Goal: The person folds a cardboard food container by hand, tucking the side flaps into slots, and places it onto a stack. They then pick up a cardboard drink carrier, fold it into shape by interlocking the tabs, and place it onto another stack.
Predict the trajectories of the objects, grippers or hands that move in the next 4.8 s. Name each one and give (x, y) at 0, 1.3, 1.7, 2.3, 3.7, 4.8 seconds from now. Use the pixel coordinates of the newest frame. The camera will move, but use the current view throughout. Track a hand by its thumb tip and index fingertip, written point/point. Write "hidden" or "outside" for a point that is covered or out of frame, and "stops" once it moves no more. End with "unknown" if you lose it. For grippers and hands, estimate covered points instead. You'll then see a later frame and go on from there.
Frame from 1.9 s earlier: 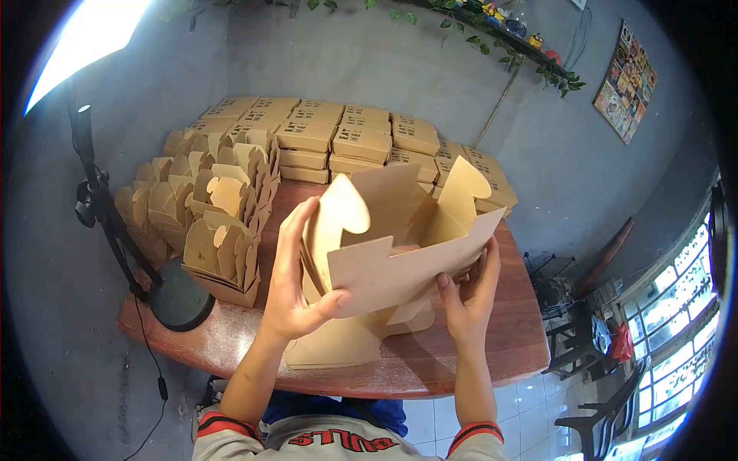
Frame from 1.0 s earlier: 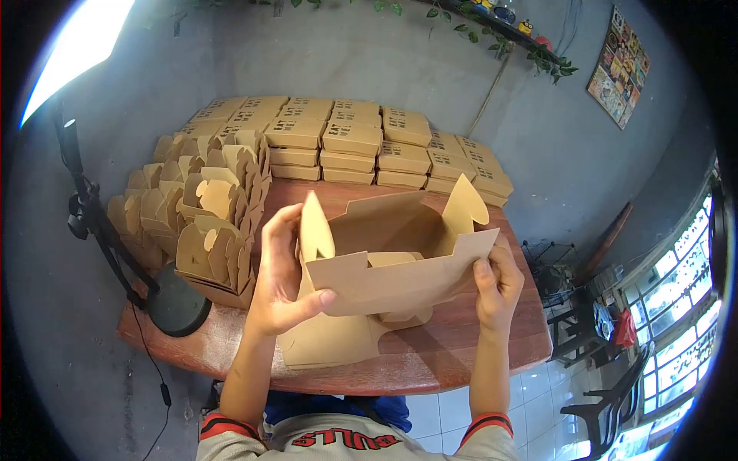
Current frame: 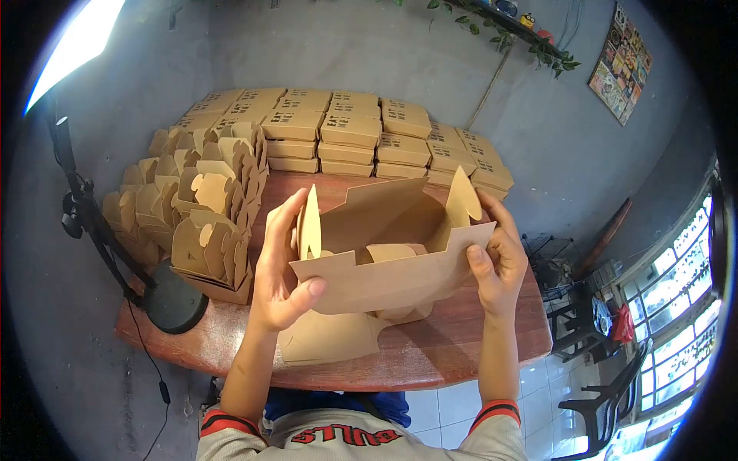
brown cardboard drink carrier: (390, 256) (387, 279) (388, 276) (396, 275) stops
left hand: (328, 287)/(301, 192) (320, 310)/(317, 213) (320, 312)/(310, 211) (335, 319)/(316, 208) (325, 271)/(321, 223) (340, 287)/(353, 226)
right hand: (468, 247)/(469, 241) (467, 227)/(439, 228) (465, 237)/(441, 220) (450, 253)/(444, 207) (462, 244)/(466, 206) (451, 260)/(443, 201)

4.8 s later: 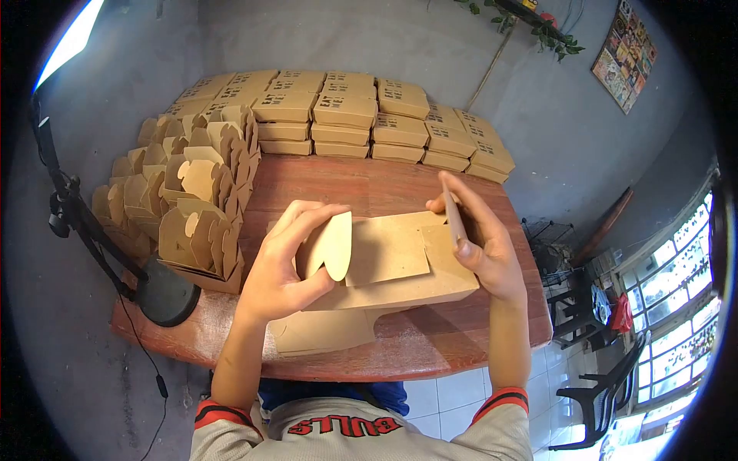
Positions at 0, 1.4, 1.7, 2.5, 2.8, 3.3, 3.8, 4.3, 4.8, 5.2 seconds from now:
brown cardboard drink carrier: (390, 260) (395, 262) (406, 272) (396, 291) (399, 289) (402, 289) (398, 288) (386, 298) (370, 298) (359, 307)
left hand: (331, 276)/(344, 211) (306, 233)/(288, 188) (287, 288)/(319, 193) (272, 260)/(292, 260) (317, 238)/(336, 201) (333, 236)/(345, 214) (353, 293)/(365, 263) (347, 385)/(342, 267) (280, 292)/(297, 254) (286, 294)/(301, 254)
right hand: (451, 248)/(442, 183) (517, 234)/(498, 188) (535, 234)/(510, 197) (525, 228)/(494, 188) (521, 226)/(490, 186) (519, 223)/(487, 184) (488, 215)/(482, 177) (475, 219)/(475, 181) (446, 268)/(455, 204) (419, 357)/(423, 240)

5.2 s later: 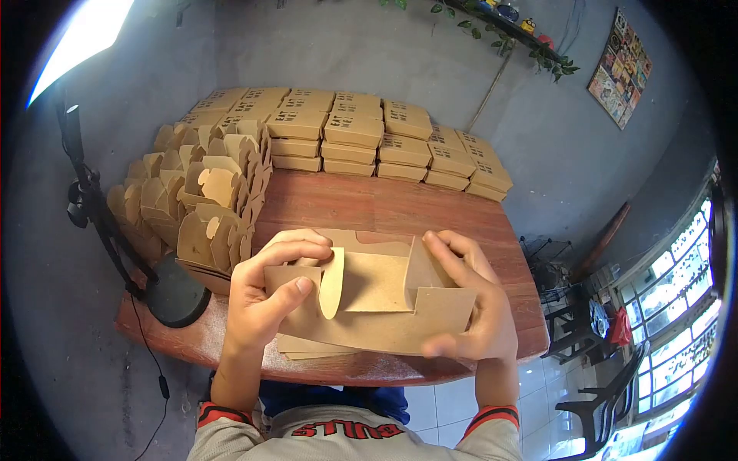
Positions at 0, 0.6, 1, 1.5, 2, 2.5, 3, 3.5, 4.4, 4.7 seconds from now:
brown cardboard drink carrier: (375, 300) (383, 293) (387, 298) (397, 289) (397, 289) (416, 277) (442, 205) (448, 187) (344, 179) (307, 167)
left hand: (311, 287)/(323, 254) (328, 271)/(334, 243) (331, 267)/(340, 248) (345, 370)/(359, 271) (340, 325)/(348, 250) (302, 216)/(322, 218) (313, 235)/(316, 225) (329, 255)/(320, 228) (332, 269)/(322, 233) (334, 272)/(324, 235)
right hand: (426, 343)/(429, 243) (441, 298)/(429, 234) (435, 294)/(423, 263) (457, 327)/(445, 269) (461, 324)/(449, 259) (459, 211)/(439, 228) (477, 224)/(467, 235) (467, 201)/(488, 189) (367, 196)/(375, 185) (329, 186)/(337, 173)

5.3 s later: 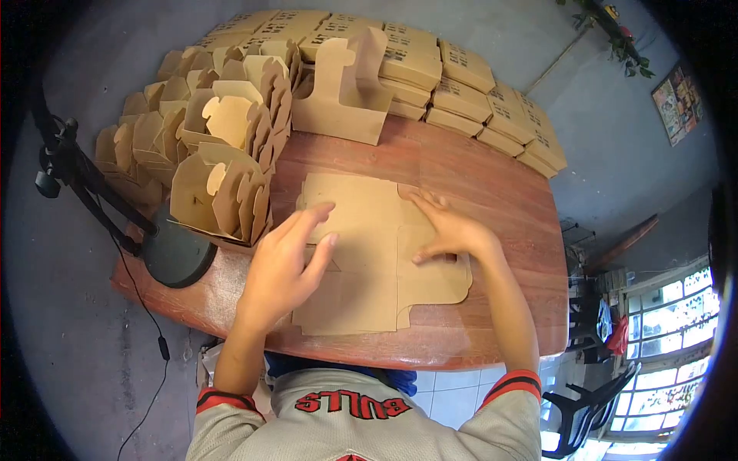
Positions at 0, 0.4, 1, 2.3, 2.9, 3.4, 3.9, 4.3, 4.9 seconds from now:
brown cardboard drink carrier: (371, 254) (371, 254) (375, 260) (471, 205) (490, 195) (470, 202) (475, 222) (504, 254) (473, 245)
left hand: (330, 237)/(328, 207) (279, 276)/(281, 261) (277, 268)/(280, 256) (459, 205)/(530, 178) (449, 252)/(331, 78) (408, 230)/(294, 99) (409, 160)/(246, 58) (434, 311)/(390, 132) (392, 283)/(359, 118)
right hand: (417, 252)/(414, 192) (430, 231)/(424, 198) (445, 222)/(441, 201) (587, 193)/(587, 166) (570, 256)/(586, 215) (541, 262)/(605, 234) (568, 269)/(575, 237) (594, 256)/(601, 217) (556, 256)/(550, 208)

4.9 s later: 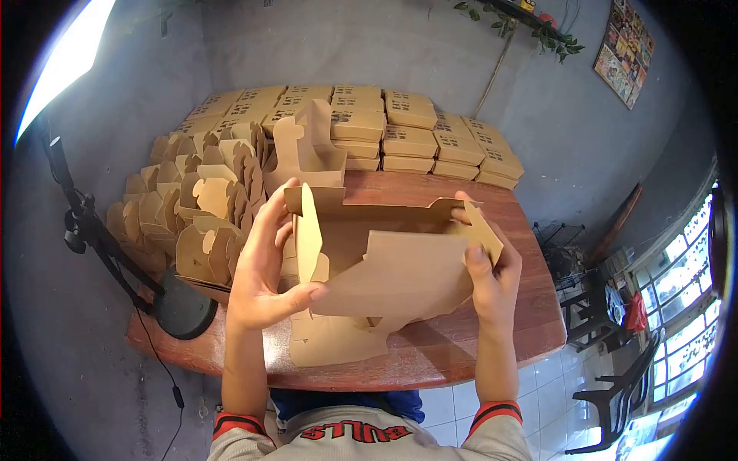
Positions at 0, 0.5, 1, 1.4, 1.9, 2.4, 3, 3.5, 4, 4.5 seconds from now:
brown cardboard drink carrier: (390, 256) (400, 261) (396, 252) (394, 241) (390, 240) (399, 243) (404, 248) (404, 250) (406, 248) (401, 259)
left hand: (324, 290)/(289, 185) (319, 285)/(302, 190) (312, 264)/(305, 227) (328, 268)/(324, 194) (331, 228)/(315, 184) (342, 215)/(306, 174) (345, 230)/(299, 177) (334, 235)/(349, 218) (357, 267)/(361, 241) (357, 307)/(355, 290)
right hand: (466, 247)/(460, 211) (471, 239)/(491, 214) (418, 262)/(480, 205) (454, 253)/(478, 197) (488, 246)/(446, 218) (508, 263)/(447, 231) (490, 272)/(459, 226) (493, 240)/(453, 206) (467, 227)/(446, 206) (463, 259)/(447, 230)

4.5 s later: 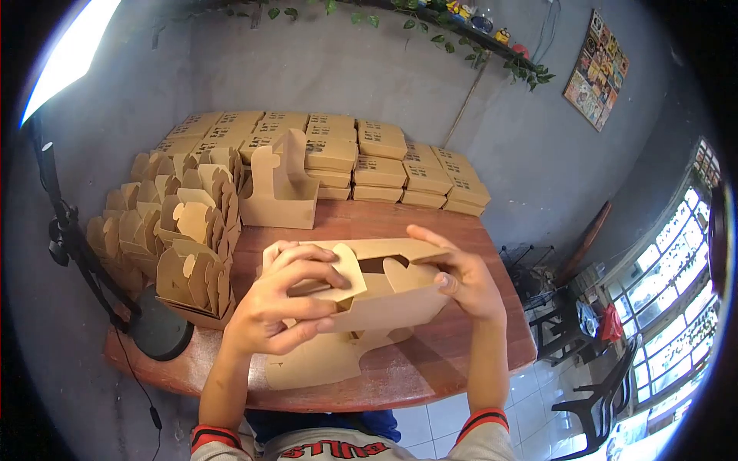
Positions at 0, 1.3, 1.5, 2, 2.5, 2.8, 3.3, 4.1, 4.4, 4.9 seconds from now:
brown cardboard drink carrier: (371, 286) (393, 289) (388, 286) (377, 279) (392, 252) (359, 221) (356, 202) (353, 197) stops
left hand: (332, 330)/(330, 315) (343, 323)/(350, 315) (336, 315)/(343, 301) (338, 306)/(345, 271) (326, 284)/(330, 233) (362, 243)/(359, 221) (355, 188)/(353, 166) (309, 236)/(311, 223) (276, 303)/(274, 295) (281, 324)/(269, 304)
right hand: (428, 285)/(413, 259) (443, 280)/(450, 255) (441, 309)/(435, 284) (418, 322)/(417, 281) (439, 215)/(427, 224) (397, 202)/(387, 222) (382, 202)/(382, 204) (380, 238)/(397, 222) (369, 309)/(369, 267) (365, 296)/(369, 268)

